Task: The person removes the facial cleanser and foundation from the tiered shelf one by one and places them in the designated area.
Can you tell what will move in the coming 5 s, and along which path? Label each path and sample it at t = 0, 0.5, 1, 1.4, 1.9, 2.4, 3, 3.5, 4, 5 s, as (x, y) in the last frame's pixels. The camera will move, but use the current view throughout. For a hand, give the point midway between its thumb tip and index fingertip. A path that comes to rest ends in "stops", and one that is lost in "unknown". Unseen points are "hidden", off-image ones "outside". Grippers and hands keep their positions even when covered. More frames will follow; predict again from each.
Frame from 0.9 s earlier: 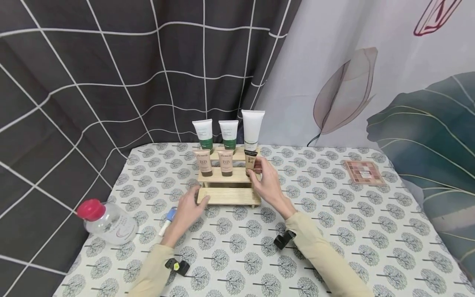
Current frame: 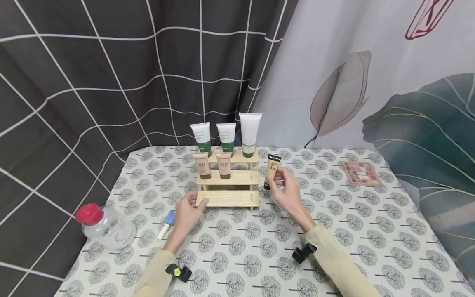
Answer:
small gold and black foundation tube: (272, 171) (271, 185) (268, 193) stops
beige BB cream tube: (224, 166) (224, 166) (224, 166) (224, 166) (224, 166) (224, 166) (224, 166) (225, 165) (238, 161) (271, 160)
right hand: (273, 176) (275, 188) (272, 196) (272, 197) (274, 189) (256, 174) (233, 168) (228, 168) (241, 164) (275, 164)

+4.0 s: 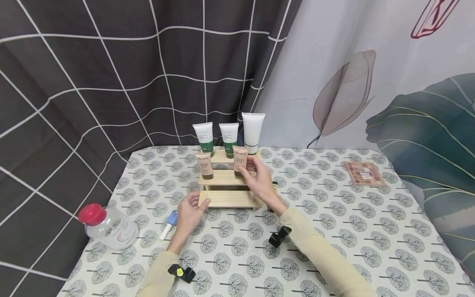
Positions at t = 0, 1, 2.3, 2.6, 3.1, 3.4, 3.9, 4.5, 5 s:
beige BB cream tube: (240, 161) (274, 161) (290, 190) (290, 194) stops
right hand: (243, 164) (277, 164) (295, 191) (295, 195) (298, 197) (299, 193) (284, 178) (248, 163) (221, 164)

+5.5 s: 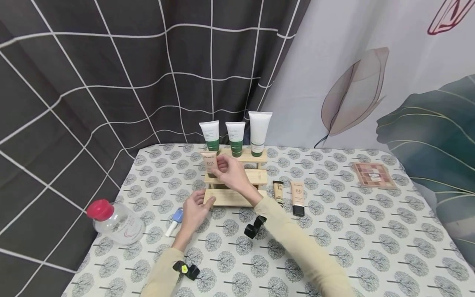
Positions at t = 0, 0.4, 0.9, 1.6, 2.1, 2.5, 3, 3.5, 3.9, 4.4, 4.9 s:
beige BB cream tube: (211, 164) (213, 162) (228, 161) (254, 163) (274, 168) (290, 174) (306, 182) (319, 192) (319, 197) (319, 199) (319, 204)
right hand: (215, 166) (217, 165) (231, 164) (257, 167) (277, 173) (293, 179) (311, 186) (326, 195) (325, 201) (324, 201) (329, 197)

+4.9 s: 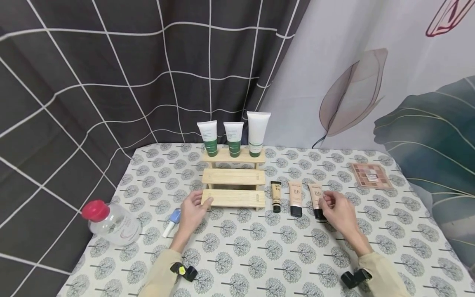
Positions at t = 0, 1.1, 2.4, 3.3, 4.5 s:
large white cleanser tube with green cap: (258, 134) (258, 134) (267, 128) (282, 142) (275, 161)
right hand: (327, 197) (282, 152) (267, 136) (284, 150) (279, 167)

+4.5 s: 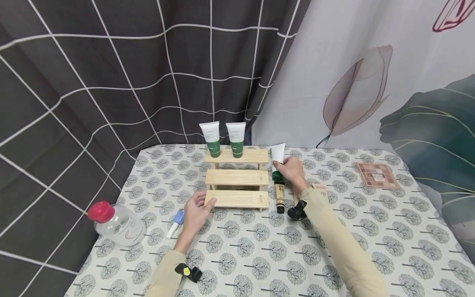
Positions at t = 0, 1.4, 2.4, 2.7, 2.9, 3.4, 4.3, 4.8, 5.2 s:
white and green cleanser tube: (236, 139) (236, 139) (241, 138) (254, 133) (262, 132) (284, 133) (298, 157) (296, 162) (297, 164)
right hand: (283, 167) (262, 143) (244, 148) (254, 145) (262, 143) (284, 145) (303, 166) stops

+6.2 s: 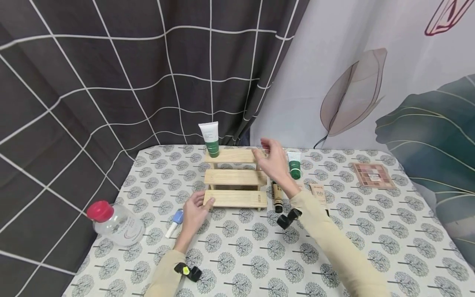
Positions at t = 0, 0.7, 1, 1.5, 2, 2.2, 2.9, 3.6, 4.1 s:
white and green cleanser tube: (211, 139) (211, 139) (211, 138) (213, 138) (225, 132) (233, 131) (264, 131) (297, 136) (313, 144)
right hand: (261, 145) (221, 148) (214, 147) (217, 147) (228, 142) (234, 142) (264, 141) (296, 147) (314, 155)

